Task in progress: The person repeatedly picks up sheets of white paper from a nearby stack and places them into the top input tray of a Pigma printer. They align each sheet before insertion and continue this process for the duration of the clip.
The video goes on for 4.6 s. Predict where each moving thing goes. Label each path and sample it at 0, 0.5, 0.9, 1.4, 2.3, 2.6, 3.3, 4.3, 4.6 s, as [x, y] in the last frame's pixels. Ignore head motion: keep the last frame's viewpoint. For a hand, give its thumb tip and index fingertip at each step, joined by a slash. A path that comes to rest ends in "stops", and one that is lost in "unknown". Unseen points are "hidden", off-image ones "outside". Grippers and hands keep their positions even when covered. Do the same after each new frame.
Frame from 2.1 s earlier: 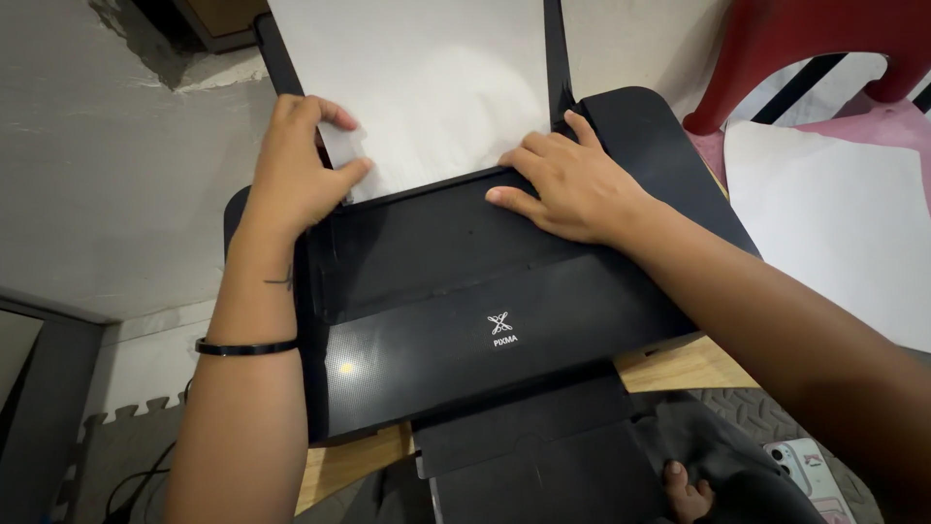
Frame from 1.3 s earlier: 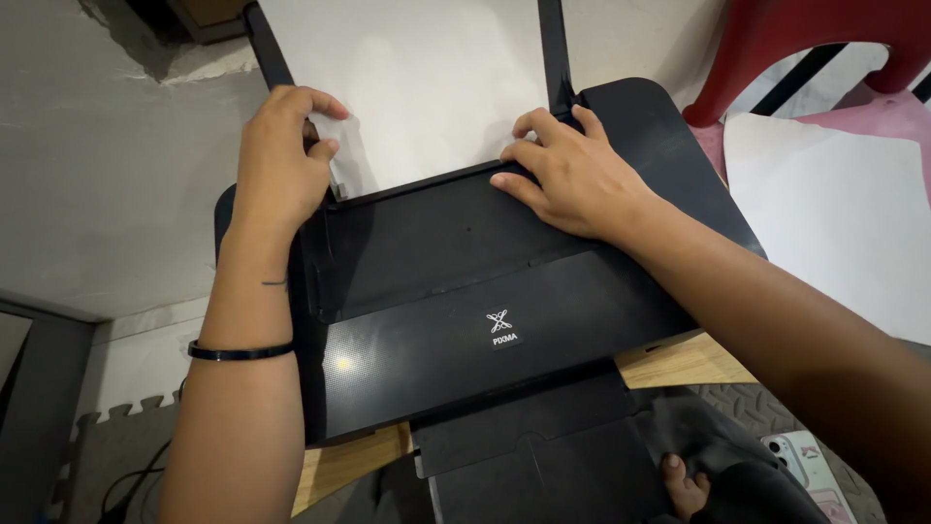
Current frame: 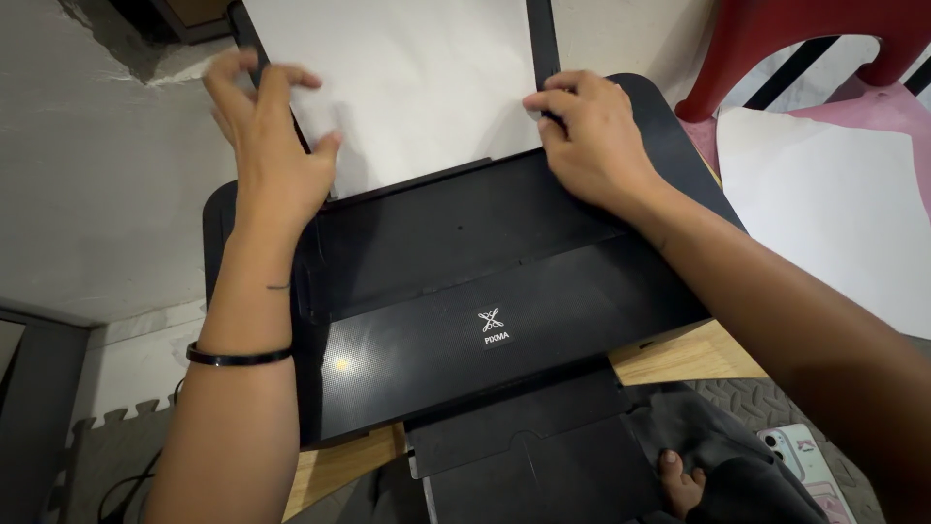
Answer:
white paper sheet: [826, 213] [826, 213] [840, 221] [827, 215] [394, 89] [385, 71] [391, 77] [402, 80] [408, 82]
left hand: [338, 137]/[315, 88] [474, 186]/[479, 168] [468, 171]/[472, 160] [467, 173]/[471, 158] [343, 136]/[294, 42] [324, 119]/[254, 44] [353, 136]/[312, 98] [374, 182]/[315, 103] [367, 169]/[344, 116]
right hand: [547, 122]/[531, 101] [748, 226]/[748, 194] [734, 311]/[733, 246] [793, 220]/[783, 224] [459, 256]/[441, 197] [459, 254]/[446, 198] [462, 252]/[450, 194] [500, 178]/[487, 150] [498, 179]/[489, 150]

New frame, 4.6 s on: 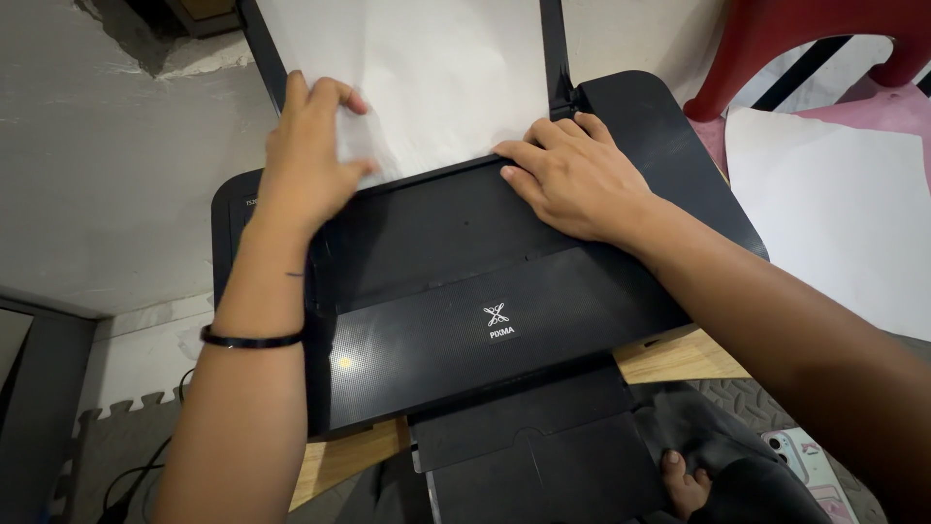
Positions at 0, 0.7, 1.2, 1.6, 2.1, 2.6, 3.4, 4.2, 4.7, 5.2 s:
white paper sheet: [422, 73] [414, 71] [434, 39] stops
white paper sheet: [835, 215] [835, 215] [835, 215] [835, 215] [835, 215] [835, 215] [830, 221] [537, 9] [508, 28] [465, 26]
left hand: [376, 162]/[354, 107] [318, 119]/[310, 101] [430, 146]/[432, 123] [504, 183]/[510, 161] [496, 171]/[502, 154] [496, 169]/[500, 150] [492, 166]/[497, 143] [442, 108]/[449, 73] [414, 119]/[421, 102] [403, 144]/[395, 87]
right hand: [508, 174]/[500, 145] [485, 185]/[485, 142] [600, 155]/[602, 113] [762, 293]/[765, 242] [754, 307]/[754, 248] [768, 300]/[769, 244] [804, 249]/[787, 254] [480, 139]/[446, 85] [490, 169]/[417, 158] [468, 190]/[443, 128]

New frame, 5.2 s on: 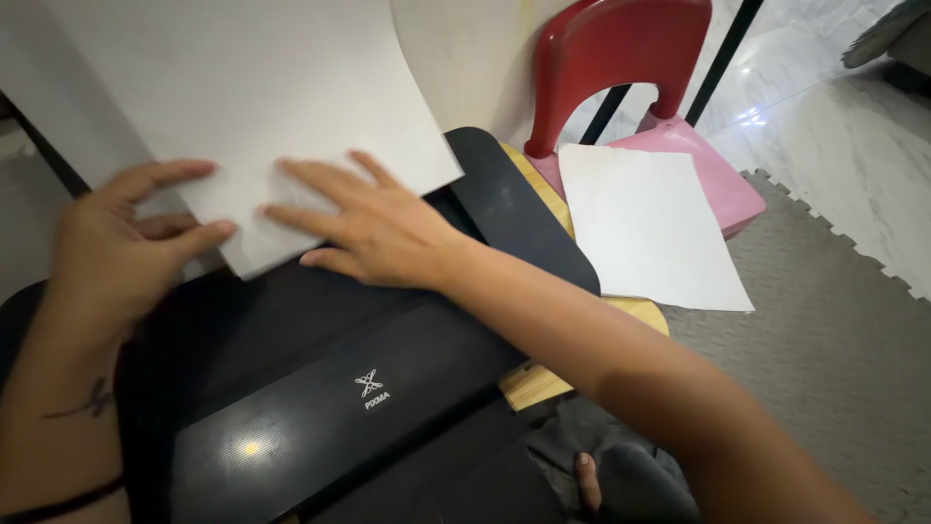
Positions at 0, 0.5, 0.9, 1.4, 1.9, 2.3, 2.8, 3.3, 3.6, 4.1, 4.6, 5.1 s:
white paper sheet: [269, 109] [233, 148] [226, 149] [230, 151] [227, 157] [235, 157] [245, 156] [240, 156] [225, 130] stops
left hand: [229, 228]/[208, 172] [161, 213]/[123, 159] [169, 231]/[130, 184] [151, 241]/[133, 206] [174, 254]/[162, 218] [247, 245]/[146, 179] [213, 238]/[142, 176] [148, 223]/[115, 205] [130, 201]/[82, 176] [320, 238]/[309, 196] [419, 272]/[425, 228] [409, 266]/[411, 226]
right hand: [311, 262]/[266, 207] [357, 212]/[307, 196] [364, 208]/[311, 199] [401, 172]/[376, 165] [370, 217]/[315, 208] [371, 224]/[314, 221] [387, 166]/[383, 144] [387, 167]/[382, 149] [383, 172]/[366, 133] [416, 159]/[414, 124] [572, 291]/[569, 248] [602, 307]/[592, 262]

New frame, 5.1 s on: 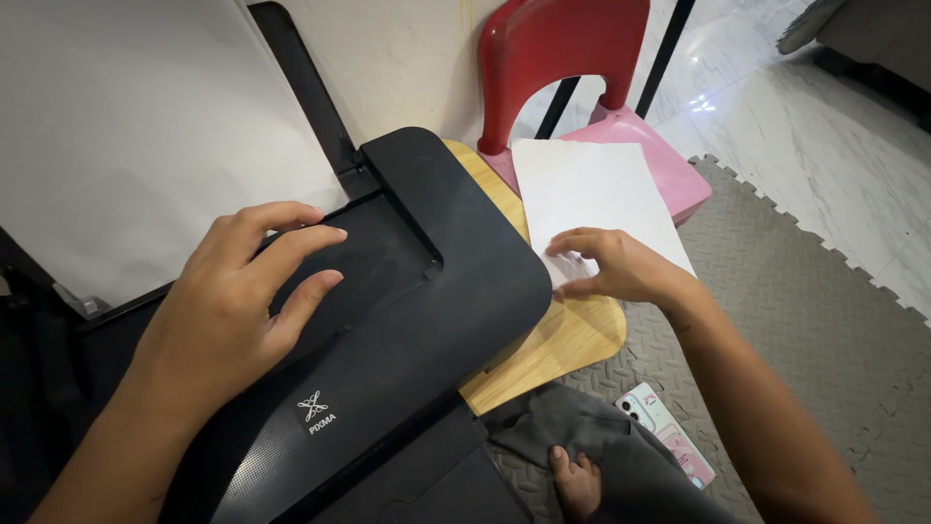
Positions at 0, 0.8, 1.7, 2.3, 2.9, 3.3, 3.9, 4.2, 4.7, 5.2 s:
white paper sheet: [596, 213] [596, 213] [596, 213] [596, 213] [596, 213] [596, 213] [594, 211] [594, 208] [424, 113] [114, 170]
left hand: [337, 280]/[335, 237] [329, 281]/[327, 241] [326, 278]/[324, 240] [327, 276]/[325, 240] [313, 254]/[311, 225] [310, 270]/[308, 240] [308, 269]/[309, 243] [311, 267]/[311, 245] [235, 230]/[238, 218] [67, 244]/[22, 184]
right hand: [561, 298]/[551, 252] [566, 302]/[548, 247] [564, 296]/[547, 255] [565, 295]/[546, 259] [558, 297]/[544, 266] [562, 301]/[543, 260] [560, 279]/[550, 266] [573, 240]/[566, 231] [391, 213]/[383, 201] [188, 334]/[126, 333]

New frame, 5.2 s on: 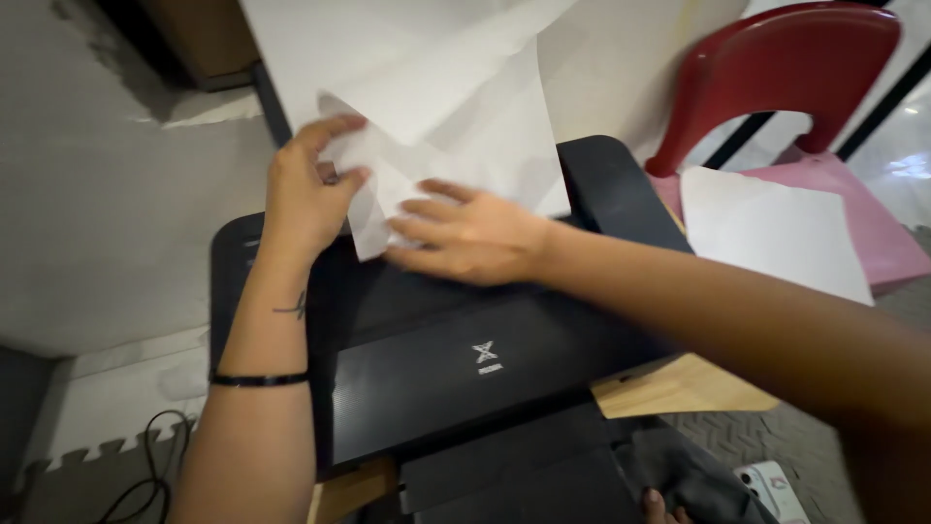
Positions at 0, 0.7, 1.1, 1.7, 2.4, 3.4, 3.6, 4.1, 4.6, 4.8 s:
white paper sheet: [436, 124] [398, 111] [398, 92] [403, 97] [407, 97] [415, 105] stops
left hand: [366, 172]/[359, 123] [319, 164]/[296, 78] [333, 171]/[307, 94] [352, 203]/[313, 95] [366, 195]/[313, 79] [355, 199]/[343, 168] [334, 177]/[326, 158] [314, 163]/[285, 135] [372, 189]/[275, 106] [419, 195]/[379, 98]
right hand: [429, 258]/[397, 244] [507, 169]/[486, 124] [490, 103]/[504, 6] [494, 136]/[496, 59] [461, 182]/[473, 68] [465, 184]/[474, 73] [472, 143]/[508, 54] [510, 110]/[526, 97] [493, 146]/[525, 92] [521, 148]/[550, 79]

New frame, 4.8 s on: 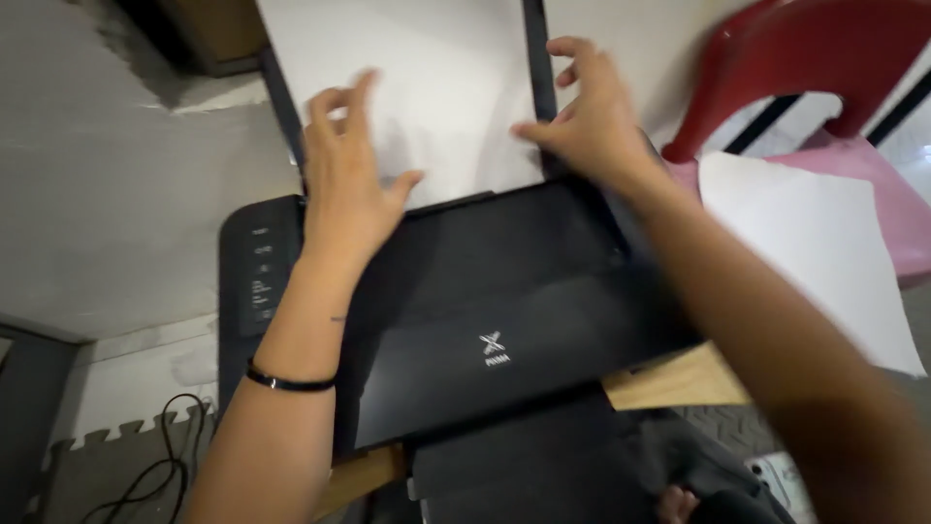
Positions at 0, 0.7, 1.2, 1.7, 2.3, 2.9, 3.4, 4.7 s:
white paper sheet: [803, 250] [803, 250] [803, 250] [803, 250] [803, 250] [803, 250] [805, 250] [500, 126]
left hand: [418, 181]/[372, 77] [544, 239]/[557, 208] [541, 236]/[554, 206] [534, 233]/[546, 205] [533, 235]/[542, 209] [532, 238]/[542, 212] [532, 239]/[543, 214] [419, 180]/[403, 102]
right hand: [525, 131]/[556, 56] [731, 334]/[733, 280] [732, 331]/[730, 281] [726, 338]/[700, 276] [728, 332]/[709, 284] [728, 329]/[712, 284] [730, 324]/[719, 279] [481, 278]/[463, 244]

